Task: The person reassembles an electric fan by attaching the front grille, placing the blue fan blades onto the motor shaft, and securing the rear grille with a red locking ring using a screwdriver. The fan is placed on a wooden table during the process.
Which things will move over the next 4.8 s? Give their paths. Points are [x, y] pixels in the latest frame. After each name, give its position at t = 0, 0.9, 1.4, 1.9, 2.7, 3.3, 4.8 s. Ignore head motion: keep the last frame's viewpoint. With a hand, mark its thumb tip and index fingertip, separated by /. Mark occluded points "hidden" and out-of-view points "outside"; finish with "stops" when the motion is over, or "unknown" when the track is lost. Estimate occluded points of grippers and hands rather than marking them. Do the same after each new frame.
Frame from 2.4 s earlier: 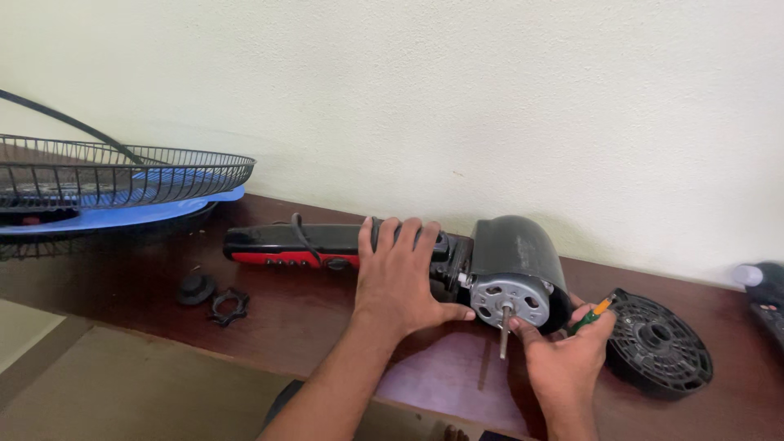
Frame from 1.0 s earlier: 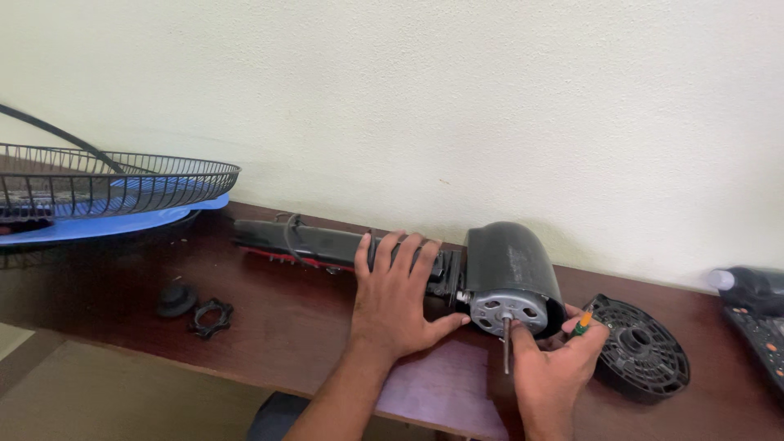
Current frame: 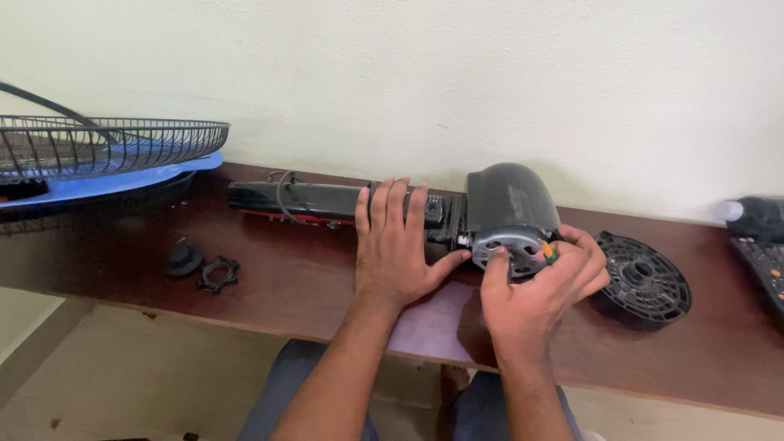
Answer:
black fan body with motor: [502, 214] [483, 222] stops
green and yellow screwdriver: [548, 252] [416, 249] [276, 143] [196, 116] [140, 193] [144, 172] [407, 172]
wire grille with perforated hub: [80, 149] [80, 149] [80, 149] [80, 149] outside outside [141, 145]
left hand: [469, 255]/[418, 185] [298, 199]/[274, 187] [50, 153]/[109, 161] outside outside outside [184, 253]/[115, 256]
right hand: [505, 256]/[548, 249] [401, 236]/[418, 255] [235, 126]/[252, 163] [97, 121]/[120, 138] [92, 221]/[84, 225] [123, 174]/[120, 197] [428, 100]/[368, 142]

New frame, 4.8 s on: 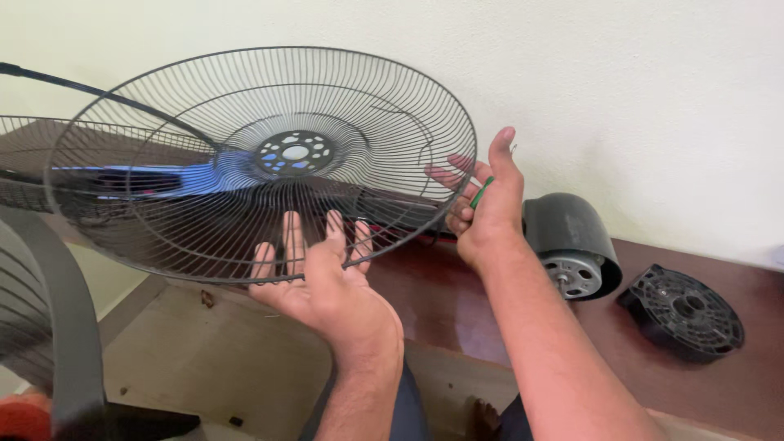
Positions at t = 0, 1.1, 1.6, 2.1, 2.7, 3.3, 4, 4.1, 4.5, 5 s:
green and yellow screwdriver: [485, 189] [621, 273] [633, 284] [617, 287] [571, 300] [565, 307] [550, 306] [551, 306] [535, 314] [538, 315]
wire grille with perforated hub: [294, 153] [444, 150] [459, 168] [454, 167] [441, 164] [435, 173] [444, 170] [442, 173] [431, 179] [434, 183]
blue three-blade fan propeller: [202, 178] [202, 178] [202, 178] [188, 179] [186, 169] [204, 121] [450, 175] [449, 184] [415, 196] [413, 205]
left hand: [327, 236]/[271, 235] [373, 269]/[379, 240] [340, 206]/[297, 187] [268, 189]/[258, 182] [247, 147]/[250, 154] [140, 100]/[154, 90] [483, 306]/[496, 272] [483, 323]/[495, 289] [454, 308]/[470, 295] [320, 157]/[242, 92]
right hand: [513, 130]/[452, 161] [568, 269]/[580, 228] [579, 272]/[595, 237] [565, 274]/[580, 242] [527, 287]/[542, 252] [520, 293]/[536, 258] [546, 276]/[504, 259] [556, 283]/[500, 263] [490, 283]/[499, 272] [520, 269]/[504, 278]

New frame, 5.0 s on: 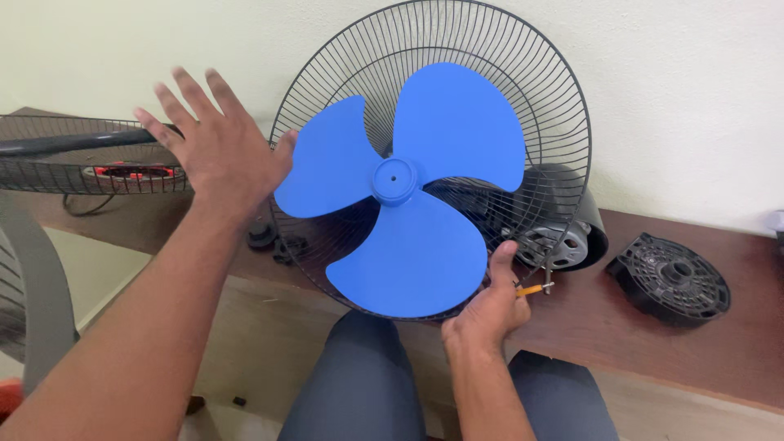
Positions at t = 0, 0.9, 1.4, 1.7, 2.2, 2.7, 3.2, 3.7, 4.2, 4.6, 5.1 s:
green and yellow screwdriver: [524, 292] [516, 291] [516, 294] [516, 295] [519, 294] [514, 295] [513, 296] [510, 296] [489, 302] [448, 297] [346, 240]
wire grille with perforated hub: [423, 162] [419, 166] [420, 170] [420, 168] [420, 169] [420, 167] [421, 168] [417, 169] [394, 174] [334, 197] [211, 200]
blue three-blade fan propeller: [393, 180] [392, 184] [390, 187] [391, 187] [393, 186] [393, 184] [391, 183] [388, 183] [375, 171] [328, 184] [203, 178]
large black plastic rim ring: [104, 140] [132, 141] [155, 99] [336, 101] [403, 135] [444, 151] [435, 152] [434, 151] [400, 155] [329, 181] [166, 187]
wire grille with red hub ring: [132, 172] [132, 172] [132, 172] [132, 172] [132, 172] [132, 172] [132, 172] [123, 163] [94, 143] [61, 123] [5, 83]
left hand: [298, 134]/[211, 64] [251, 161]/[234, 167] [281, 92]/[269, 110] [429, 225]/[421, 223] [444, 302]/[441, 284] [443, 310]/[446, 287] [277, 151]/[256, 127] [239, 181]/[237, 188] [202, 138]/[199, 142] [157, 113]/[149, 110] [117, 79]/[99, 68]
right hand: [506, 244]/[490, 255] [472, 250]/[479, 250] [472, 251]/[481, 251] [474, 255]/[480, 252] [497, 259]/[481, 262] [479, 258]/[485, 257] [477, 256]/[484, 254] [471, 258]/[468, 257] [452, 269]/[451, 264] [406, 272]/[404, 265] [301, 235]/[296, 236]

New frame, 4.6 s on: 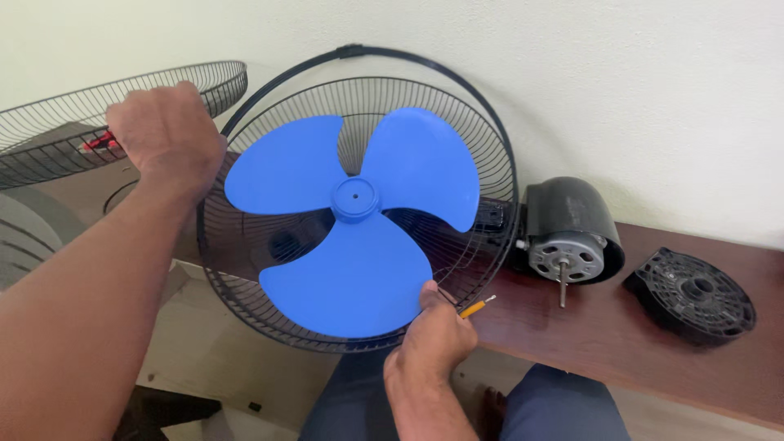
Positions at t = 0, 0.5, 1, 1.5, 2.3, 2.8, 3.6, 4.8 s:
green and yellow screwdriver: [470, 310] [370, 251] [312, 246] [293, 243] [293, 259] [320, 252] [326, 250] [362, 287]
wire grille with perforated hub: [359, 208] [228, 210] [165, 198] [156, 194] [168, 201] [186, 204] [185, 204] [231, 199]
blue three-blade fan propeller: [355, 197] [226, 190] [165, 180] [154, 177] [190, 189] [192, 192] [191, 191] [239, 185]
large black plastic rim ring: [359, 196] [218, 202] [153, 190] [144, 186] [153, 190] [179, 199] [177, 198] [224, 190]
wire grille with red hub ring: [113, 138] [66, 104] [38, 107] [30, 105] [52, 96] [114, 88] [109, 86] [94, 85]
left hand: [195, 127]/[188, 124] [161, 96]/[146, 87] [152, 100]/[146, 83] [153, 98]/[143, 86] [190, 91]/[182, 93] [233, 102]/[231, 109] [238, 108]/[238, 105] [239, 109]/[236, 106]
right hand: [429, 283]/[426, 276] [327, 245]/[322, 246] [270, 236]/[262, 247] [245, 230]/[235, 240] [276, 225]/[258, 255] [271, 234]/[276, 247] [275, 236]/[283, 248] [310, 275]/[313, 258]

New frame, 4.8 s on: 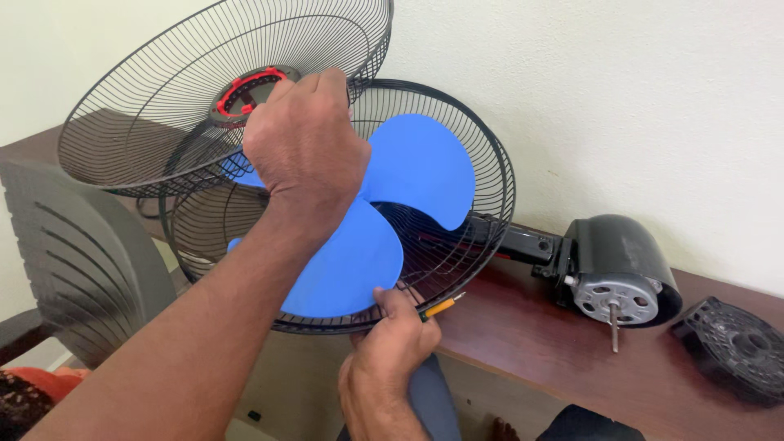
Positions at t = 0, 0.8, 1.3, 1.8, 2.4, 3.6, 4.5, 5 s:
green and yellow screwdriver: [435, 310] [395, 251] hidden hidden [484, 208] [723, 376] [588, 281] [554, 302]
wire grille with perforated hub: [341, 214] [245, 206] [204, 190] [187, 196] [247, 180] stops
blue three-blade fan propeller: [355, 202] [257, 195] [222, 181] [224, 184] [256, 177] stops
large black plastic rim ring: [337, 206] [243, 195] [210, 168] [194, 170] [252, 157] stops
wire grille with red hub ring: [255, 96] [253, 103] [264, 106] [256, 102] [323, 106] [517, 241] [524, 248] [524, 256]
left hand: [331, 120]/[332, 117] [337, 122]/[337, 113] [336, 134]/[340, 126] [334, 134]/[338, 132] [421, 197]/[411, 190] [532, 318]/[519, 292] [506, 300]/[506, 275] [512, 306]/[503, 269]
right hand: [381, 293]/[385, 275] [338, 244]/[343, 246] [304, 164]/[282, 166] [315, 184]/[274, 181] [477, 170]/[401, 181] [668, 357]/[649, 324] [599, 288]/[615, 286] [549, 306]/[559, 298]

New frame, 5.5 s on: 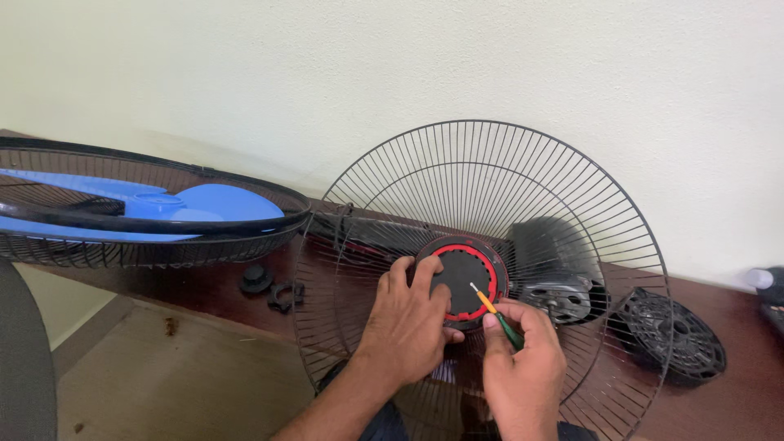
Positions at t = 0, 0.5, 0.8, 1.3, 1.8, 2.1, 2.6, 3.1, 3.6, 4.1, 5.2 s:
green and yellow screwdriver: [495, 312] [485, 315] [489, 317] [488, 316] [481, 317] [481, 308] [485, 286] [493, 288] [513, 311] stops
left hand: [459, 336]/[437, 301] [460, 342]/[439, 298] [453, 350]/[445, 316] [447, 340]/[445, 309] [449, 340]/[442, 308] [457, 326]/[449, 294] [477, 308]/[463, 291] [478, 325]/[429, 264] stops
right hand: [491, 317]/[501, 308] [480, 321]/[491, 312] [482, 323]/[494, 315] [482, 323]/[493, 314] [476, 323]/[489, 314] [477, 314]/[488, 306] [485, 294]/[492, 279] [492, 296]/[495, 279] [507, 313]/[515, 300] [508, 310]/[517, 300] [501, 308]/[509, 297]

